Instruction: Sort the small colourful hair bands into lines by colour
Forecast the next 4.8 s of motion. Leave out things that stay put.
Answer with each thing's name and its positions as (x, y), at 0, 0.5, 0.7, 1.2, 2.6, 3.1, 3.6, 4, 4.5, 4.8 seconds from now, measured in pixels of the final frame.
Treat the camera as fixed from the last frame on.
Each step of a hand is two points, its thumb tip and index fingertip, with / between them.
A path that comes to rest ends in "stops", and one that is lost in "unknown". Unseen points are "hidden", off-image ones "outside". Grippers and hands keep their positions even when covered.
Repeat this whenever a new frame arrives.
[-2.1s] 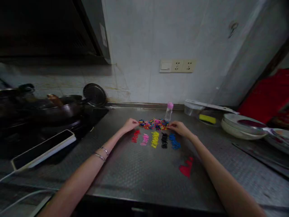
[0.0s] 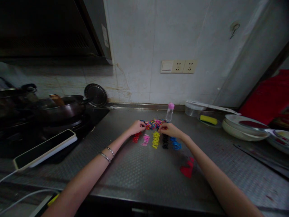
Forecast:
small red hair band: hidden (147, 127) (146, 125) (140, 127) hidden hidden hidden hidden hidden hidden
left hand: (145, 128)/(146, 129) (147, 128)/(148, 129) (146, 127)/(147, 127) (140, 127)/(141, 128) (134, 124)/(135, 125) (134, 124)/(135, 125) (134, 125)/(135, 126) (136, 126)/(137, 127) (147, 127)/(149, 125) (148, 125)/(149, 125)
right hand: (160, 131)/(159, 133) (163, 130)/(161, 131) (163, 129)/(162, 131) (164, 129)/(163, 130) (164, 129)/(163, 129) (163, 126)/(162, 126) (159, 131)/(158, 131) (163, 130)/(160, 129) (165, 129)/(163, 129) (165, 129)/(163, 129)

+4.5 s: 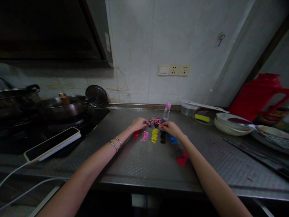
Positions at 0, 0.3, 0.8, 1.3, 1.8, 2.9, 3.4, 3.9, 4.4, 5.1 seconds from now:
left hand: (147, 125)/(148, 123) (147, 123)/(148, 123) (143, 122)/(143, 123) (139, 124)/(140, 125) (135, 122)/(136, 123) (135, 123)/(136, 124) (137, 124)/(137, 123) (138, 123)/(138, 122) (138, 126)/(139, 126) (139, 127)/(140, 128)
right hand: (163, 126)/(161, 127) (163, 126)/(161, 127) (163, 126)/(162, 127) (164, 127)/(162, 127) (159, 128)/(159, 128) (150, 131)/(149, 131) (162, 126)/(161, 125) (163, 126)/(162, 126) (163, 126)/(162, 126) (158, 124)/(156, 124)

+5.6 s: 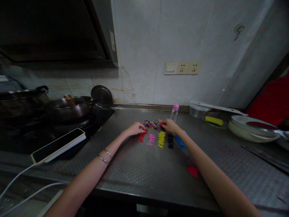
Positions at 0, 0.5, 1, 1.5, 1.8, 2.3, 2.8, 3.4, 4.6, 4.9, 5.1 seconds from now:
left hand: (145, 131)/(146, 132) (144, 132)/(145, 133) (142, 134)/(143, 134) (141, 129)/(142, 129) (141, 128)/(142, 129) (142, 128)/(142, 129) (142, 128)/(142, 129) (142, 127)/(142, 128) (144, 124)/(143, 123) stops
right hand: (162, 125)/(160, 125) (161, 127)/(159, 125) (162, 126)/(160, 127) (161, 128)/(159, 129) (160, 129)/(159, 129) (159, 128)/(159, 128) (159, 127)/(159, 128) (156, 126)/(156, 127) (163, 124)/(162, 124) stops

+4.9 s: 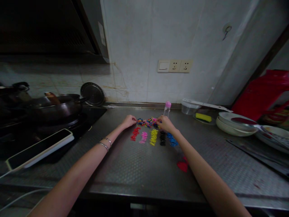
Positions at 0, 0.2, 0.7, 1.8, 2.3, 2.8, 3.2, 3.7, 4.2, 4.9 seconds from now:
left hand: (136, 122)/(137, 122) (136, 123)/(137, 122) (135, 126)/(136, 126) (133, 124)/(134, 124) (133, 123)/(134, 125) (132, 122)/(133, 124) (132, 122)/(133, 124) (133, 123)/(133, 125) (150, 126)/(150, 126) (148, 125)/(149, 126)
right hand: (156, 122)/(156, 122) (157, 122)/(156, 122) (152, 127)/(151, 127) (141, 128)/(140, 128) (151, 124)/(149, 124) (150, 128)/(150, 128) (164, 124)/(164, 125) (169, 129)/(168, 130) (169, 126)/(168, 127) (169, 127)/(168, 128)

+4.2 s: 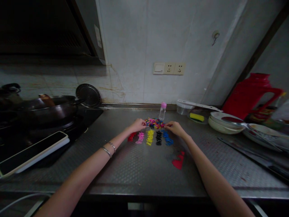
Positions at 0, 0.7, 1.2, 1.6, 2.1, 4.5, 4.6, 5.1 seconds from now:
small pink hair band: (146, 125) (145, 126) (142, 131) hidden hidden hidden hidden hidden
small yellow hair band: hidden hidden hidden hidden hidden (156, 126) (156, 126) (150, 132)
left hand: (146, 127)/(147, 127) (144, 126)/(145, 126) (141, 131)/(141, 132) (139, 128)/(140, 130) (139, 127)/(139, 129) (155, 127)/(156, 128) (155, 127)/(155, 128) (149, 134)/(150, 134)
right hand: (165, 127)/(164, 127) (165, 127)/(164, 128) (164, 127)/(162, 128) (159, 128)/(157, 129) (157, 126)/(157, 128) (163, 128)/(162, 129) (163, 128)/(162, 129) (160, 128)/(163, 129)

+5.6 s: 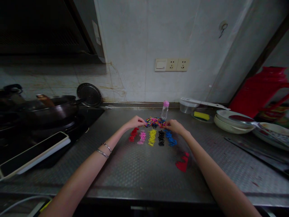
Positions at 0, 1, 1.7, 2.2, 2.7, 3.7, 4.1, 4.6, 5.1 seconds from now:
small yellow hair band: hidden (158, 122) (156, 124) (154, 131) (156, 131) hidden hidden hidden hidden
left hand: (145, 124)/(145, 126) (148, 126)/(149, 125) (150, 124)/(151, 124) (141, 123)/(141, 125) (133, 128)/(134, 130) stops
right hand: (166, 127)/(166, 129) (157, 123)/(156, 124) (156, 124)/(155, 124) (156, 133)/(155, 134) (157, 130)/(156, 131) (162, 126)/(161, 126) (159, 127)/(156, 124) (159, 126)/(158, 127) (158, 125)/(158, 125)

